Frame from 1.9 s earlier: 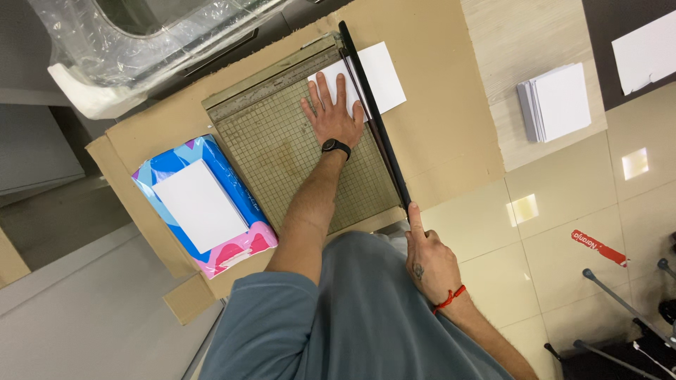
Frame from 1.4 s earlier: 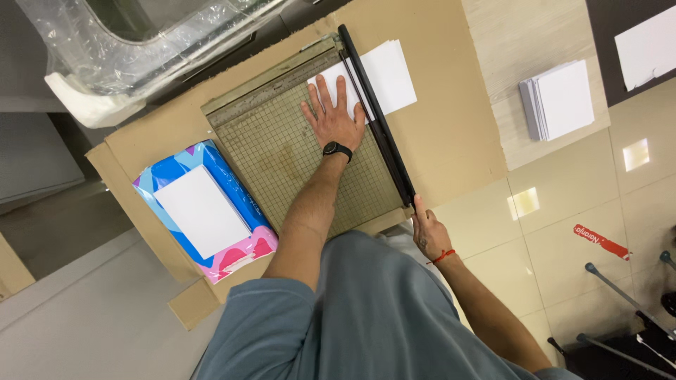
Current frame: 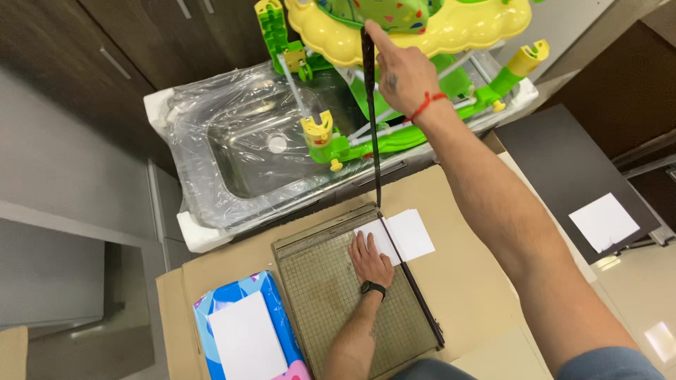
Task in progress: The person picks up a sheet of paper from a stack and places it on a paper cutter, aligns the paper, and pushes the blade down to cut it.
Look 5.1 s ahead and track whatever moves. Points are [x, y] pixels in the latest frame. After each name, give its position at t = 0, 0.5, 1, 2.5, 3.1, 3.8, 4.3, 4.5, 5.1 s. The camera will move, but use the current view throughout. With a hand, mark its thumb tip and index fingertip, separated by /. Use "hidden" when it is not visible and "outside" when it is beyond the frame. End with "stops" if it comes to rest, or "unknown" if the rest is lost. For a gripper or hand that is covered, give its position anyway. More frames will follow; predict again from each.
black paper cutter blade arm: [373, 111] [370, 204] stops
white paper sheets: [395, 239] [398, 240] [401, 244] [494, 348] [397, 330] [373, 321] [427, 310] [515, 285] [544, 258]
left hand: [381, 251]/[370, 229] [387, 263]/[370, 238] [394, 266]/[377, 241] [473, 345]/[462, 315] [372, 340]/[375, 334] [358, 330]/[360, 322] [366, 337]/[363, 329] [358, 356]/[353, 350] outside
right hand: [383, 59]/[365, 24] [384, 119]/[398, 127] [413, 258]/[414, 258] [505, 358]/[502, 352] [418, 323]/[410, 322] [391, 319]/[385, 312] [448, 323]/[449, 325] [526, 308]/[526, 313] [559, 276]/[558, 281]

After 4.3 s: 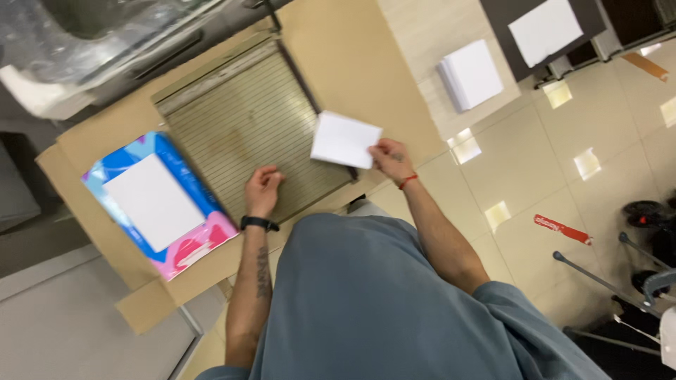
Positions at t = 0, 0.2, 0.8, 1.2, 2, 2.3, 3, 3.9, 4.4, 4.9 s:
white paper sheets: [345, 140] [437, 101] [470, 67] [471, 71] [459, 74] stops
left hand: [281, 173]/[279, 167] [279, 193]/[275, 189] [319, 270]/[317, 276] [319, 261]/[318, 263] [310, 266]/[309, 266] [293, 284]/[296, 278] [204, 288]/[208, 283] [196, 277]/[200, 272] [198, 275]/[202, 272] [202, 274]/[205, 270]
right hand: [367, 150]/[368, 151] [445, 123]/[445, 129] [484, 85]/[482, 91] [489, 87]/[484, 94] [375, 147]/[378, 153] [304, 192]/[310, 191] [192, 229]/[165, 209] [179, 225]/[158, 209] [185, 226]/[163, 207] [177, 218]/[155, 208]

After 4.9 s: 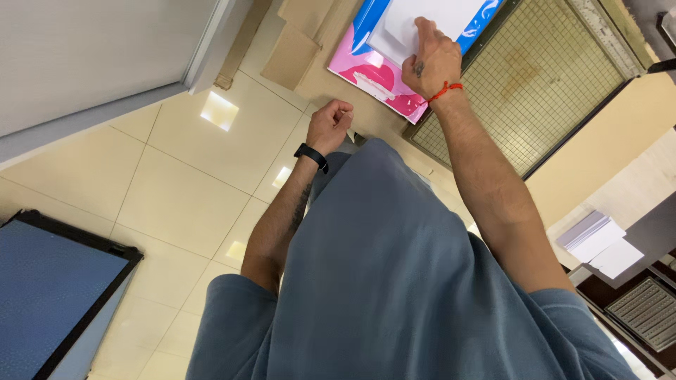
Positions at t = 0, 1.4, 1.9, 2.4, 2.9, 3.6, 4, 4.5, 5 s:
white paper sheets: [425, 19] [427, 22] [426, 19] outside [488, 119] [486, 121] [484, 115] [515, 144] [564, 132]
left hand: [350, 113]/[352, 113] [382, 50]/[381, 45] [389, 36]/[387, 46] [402, 38]/[405, 25] [457, 95]/[468, 91] [462, 108]/[458, 107] [467, 102]/[461, 96] [502, 142]/[497, 125] [549, 127]/[564, 103]
right hand: [414, 60]/[416, 25] [399, 52]/[423, 21] [393, 60]/[421, 22] [461, 51]/[458, 65] [514, 145]/[517, 139] [493, 148]/[495, 147] [490, 148]/[498, 145] [520, 162]/[517, 160] [559, 150]/[564, 158]

